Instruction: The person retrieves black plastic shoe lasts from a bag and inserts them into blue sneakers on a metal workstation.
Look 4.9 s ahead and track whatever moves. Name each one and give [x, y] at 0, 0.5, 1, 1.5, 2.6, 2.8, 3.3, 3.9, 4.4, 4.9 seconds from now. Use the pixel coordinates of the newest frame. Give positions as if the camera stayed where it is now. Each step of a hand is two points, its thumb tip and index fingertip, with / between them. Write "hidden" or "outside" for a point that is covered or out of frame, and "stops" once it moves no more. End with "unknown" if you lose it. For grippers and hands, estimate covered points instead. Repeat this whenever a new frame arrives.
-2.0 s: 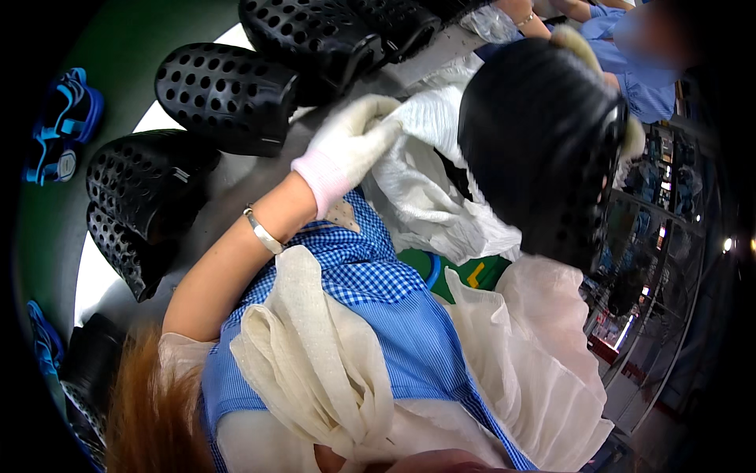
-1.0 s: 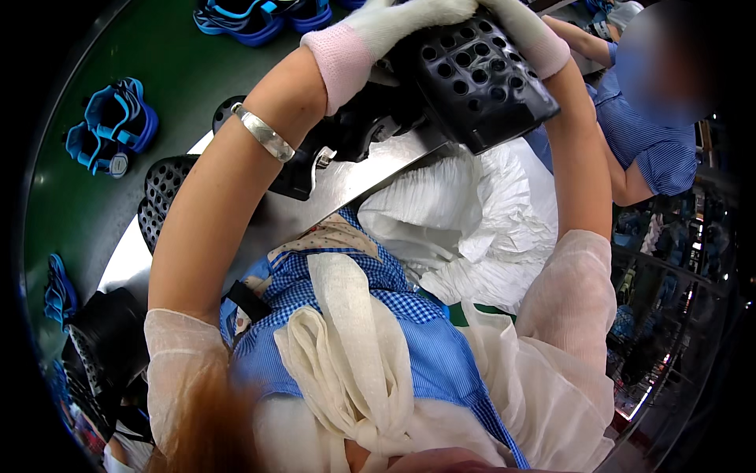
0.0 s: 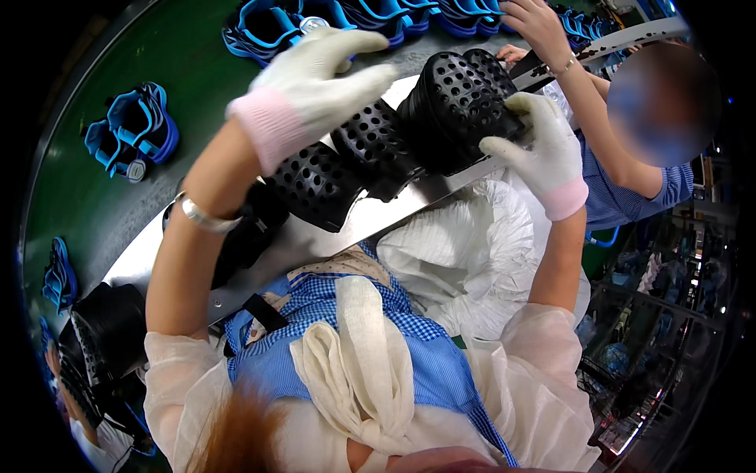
black and blue sneaker: [113, 149] [113, 149] [113, 142] [160, 118] [136, 124] [141, 129] [150, 125] [162, 123] [149, 126] [122, 162]
black and blue sneaker: [144, 122] [144, 122] [150, 125] [165, 125] stops
black perforated shoe last: hidden hidden [494, 101] [251, 42] [165, 144] [174, 115] hidden hidden hidden hidden
left hand: [384, 74]/[375, 45] [120, 159]/[111, 143] [137, 152]/[131, 152] [160, 110]/[172, 103] [121, 136]/[156, 116] [160, 142]/[166, 131] [193, 138]/[188, 122] [202, 139]/[205, 135] [192, 136]/[190, 150] [129, 187]/[118, 169]
right hand: [489, 145]/[511, 105] [499, 142]/[514, 100] [527, 148]/[538, 118] [302, 87]/[307, 26] [170, 144]/[193, 126] [178, 102]/[208, 82] [164, 117]/[181, 100] [176, 109]/[183, 104] [150, 130]/[159, 113] [533, 113]/[543, 96]

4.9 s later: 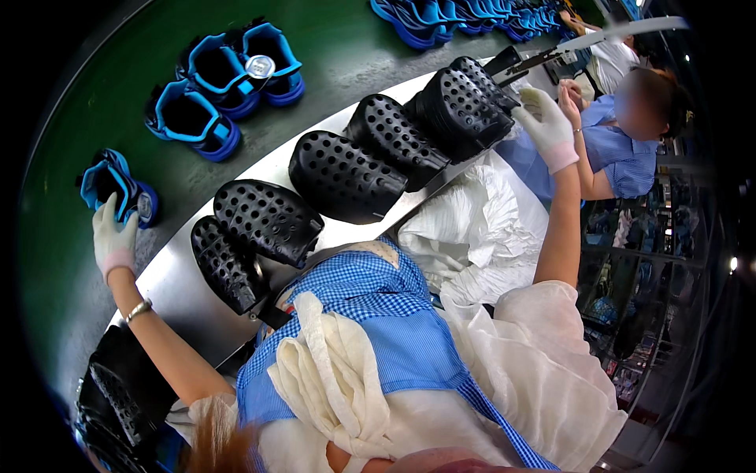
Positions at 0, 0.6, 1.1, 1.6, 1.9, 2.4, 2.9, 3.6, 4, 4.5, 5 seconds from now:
black and blue sneaker: [116, 187] [101, 207] stops
black and blue sneaker: [191, 118] [191, 118] [191, 118] [191, 118] [191, 118] [191, 118] [150, 145] [142, 151] [137, 165] [117, 189] [95, 223]
black perforated shoe last: [470, 104] [470, 103] [474, 106] [441, 38] [186, 155] [184, 153] [171, 133] hidden hidden hidden hidden
black perforated shoe last: hidden hidden hidden hidden hidden hidden hidden hidden hidden [471, 102] [493, 83]
left hand: [128, 212]/[112, 194] [149, 190]/[138, 170] [158, 194]/[148, 176] [179, 159]/[174, 126] [158, 167]/[185, 126] [169, 167]/[178, 156] [206, 156]/[194, 147] [207, 156]/[195, 161] [165, 182]/[159, 194] [127, 183]/[114, 178] [147, 162]/[141, 147]
right hand: [514, 109]/[520, 94] [503, 112]/[513, 94] [505, 120]/[510, 99] [468, 86]/[480, 38] [227, 176]/[193, 129] [191, 162]/[218, 131] [159, 141]/[177, 121] [155, 153]/[165, 142] [410, 54]/[402, 34] [499, 138]/[504, 105] [521, 132]/[529, 97]

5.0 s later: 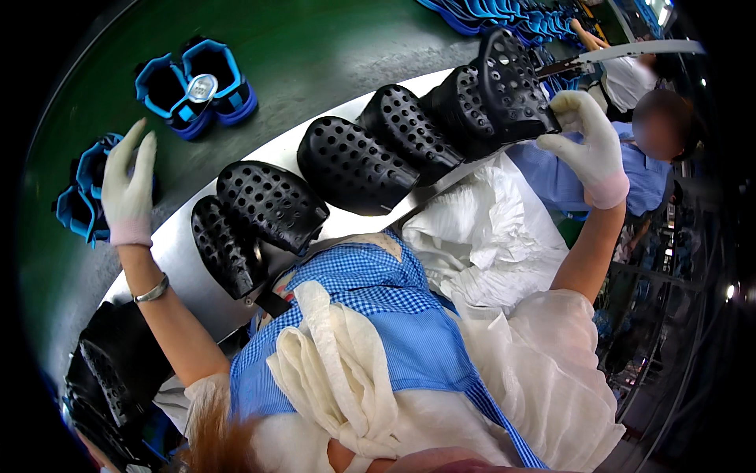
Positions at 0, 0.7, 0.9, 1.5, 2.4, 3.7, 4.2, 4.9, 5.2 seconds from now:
black and blue sneaker: [172, 95] [172, 95] [172, 95] [164, 106] [155, 120] [122, 148] [99, 185] stops
black and blue sneaker: [220, 80] [220, 80] [220, 80] [220, 80] [220, 80] [220, 80] [166, 112] [165, 121] [135, 127]
black perforated shoe last: [514, 85] [158, 191] [158, 171] [160, 103] hidden hidden hidden hidden hidden
black perforated shoe last: hidden hidden hidden hidden hidden hidden [481, 106] [542, 70] [205, 92]
left hand: [149, 139]/[145, 123] [105, 178]/[126, 158] [108, 163]/[132, 145] [192, 131]/[185, 125] [196, 146]/[190, 149] [142, 164]/[127, 152] [183, 135]/[173, 126] [181, 133]/[164, 118] [183, 145]/[205, 99]
right hand: [538, 139]/[549, 104] [169, 204]/[182, 157] [167, 184]/[188, 148] [163, 90]/[188, 64] [169, 117]/[166, 113] [437, 13]/[438, 4] [517, 123]/[527, 106] [548, 114]/[564, 93] [316, 151]/[289, 94]

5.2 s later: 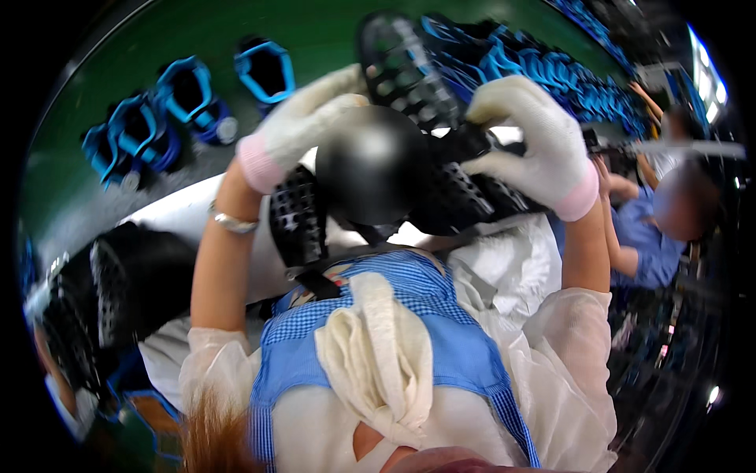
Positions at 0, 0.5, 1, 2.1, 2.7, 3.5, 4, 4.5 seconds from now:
black and blue sneaker: [266, 71] [266, 71] [245, 71] [257, 72] [254, 83] [242, 89] [213, 97] [213, 97]
black and blue sneaker: [460, 71] [460, 71] [460, 71] [460, 71] [448, 74] [357, 72] [361, 75] [340, 71]
black and blue sneaker: [472, 40] [472, 40] [472, 40] [472, 40] [465, 39] [403, 72] [378, 72] [378, 72]
black perforated shoe last: [408, 71] [257, 91] [282, 79] hidden hidden hidden hidden hidden
left hand: [351, 100]/[364, 75] [262, 88]/[275, 93] [280, 107]/[265, 91] [300, 108]/[288, 113] [288, 110]/[277, 129] [271, 112]/[255, 119] [320, 91]/[318, 67] [341, 101]/[333, 87]
right hand: [473, 157]/[479, 111] [295, 123]/[325, 96] [292, 74]/[328, 71] [260, 79]/[258, 73] [495, 51]/[499, 47] [385, 90]/[401, 82] [593, 181]/[596, 170] [570, 206]/[576, 182]

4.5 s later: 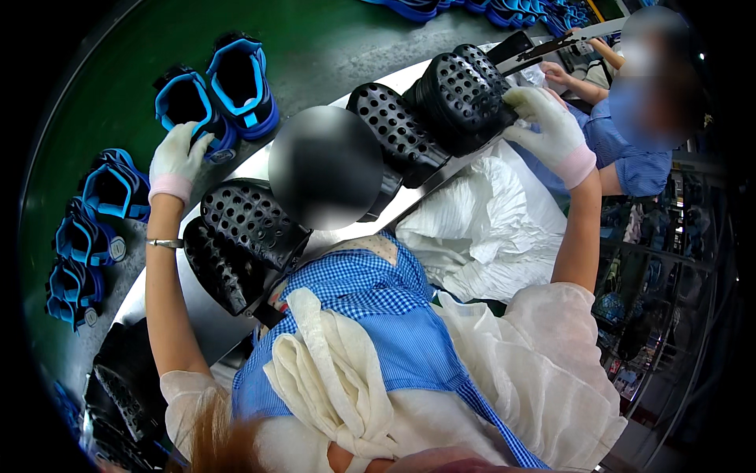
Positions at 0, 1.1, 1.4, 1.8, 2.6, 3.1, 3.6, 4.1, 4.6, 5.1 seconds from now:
black and blue sneaker: [191, 109] [148, 130] [148, 130] [152, 134] [156, 129] [144, 135] [141, 156] [124, 176] [109, 189] [109, 189]
black perforated shoe last: [468, 90] [155, 194] [168, 174] [189, 119] hidden hidden hidden hidden hidden hidden
black perforated shoe last: hidden hidden hidden hidden hidden hidden hidden [489, 78] [519, 52] [144, 187]
left hand: [207, 137]/[197, 125] [104, 199]/[126, 159] [112, 175]/[129, 157] [192, 164]/[180, 144] [210, 154]/[205, 150] [201, 160]/[195, 164] [176, 164]/[170, 177] [134, 185]/[121, 173] [144, 168]/[134, 151] [139, 190]/[156, 148]
right hand: [511, 130]/[509, 98] [167, 225]/[173, 177] [167, 205]/[188, 162] [189, 121]/[214, 92] [190, 127]/[186, 121] [172, 134]/[171, 125] [513, 49]/[511, 40] [510, 105]/[516, 85] [534, 91]/[548, 66] [192, 197]/[192, 151]

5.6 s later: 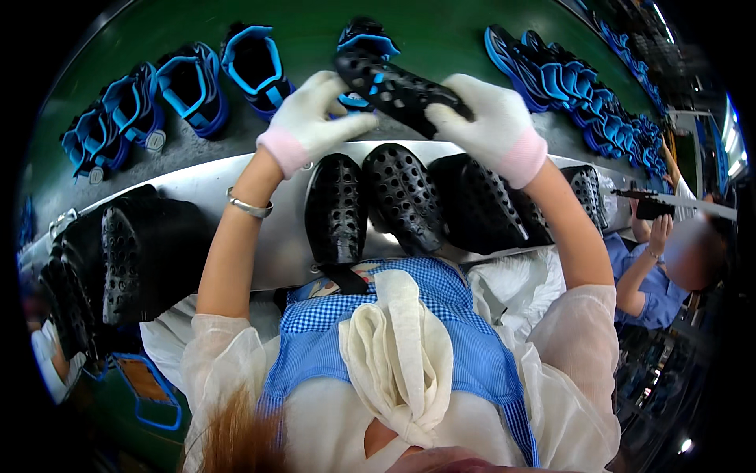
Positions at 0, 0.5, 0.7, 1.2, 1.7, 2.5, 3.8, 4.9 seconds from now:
black and blue sneaker: [366, 50] [368, 59] [363, 59] [335, 57] [308, 55] [341, 37] [324, 53] [293, 60]
black perforated shoe last: [399, 92] [384, 61] hidden hidden hidden hidden hidden hidden
left hand: [372, 116]/[360, 98] [396, 112]/[390, 97] [395, 122]/[380, 111] [371, 121]/[354, 117] [312, 117]/[306, 95] [275, 209]/[272, 206] [272, 230]/[268, 232] [265, 223]/[263, 216]
right hand: [435, 110]/[440, 101] [398, 60]/[412, 65] [371, 70]/[371, 67] [346, 60]/[346, 62] [311, 42]/[318, 39] [327, 23]/[334, 20] [319, 34]/[334, 30] [257, 75]/[266, 67]

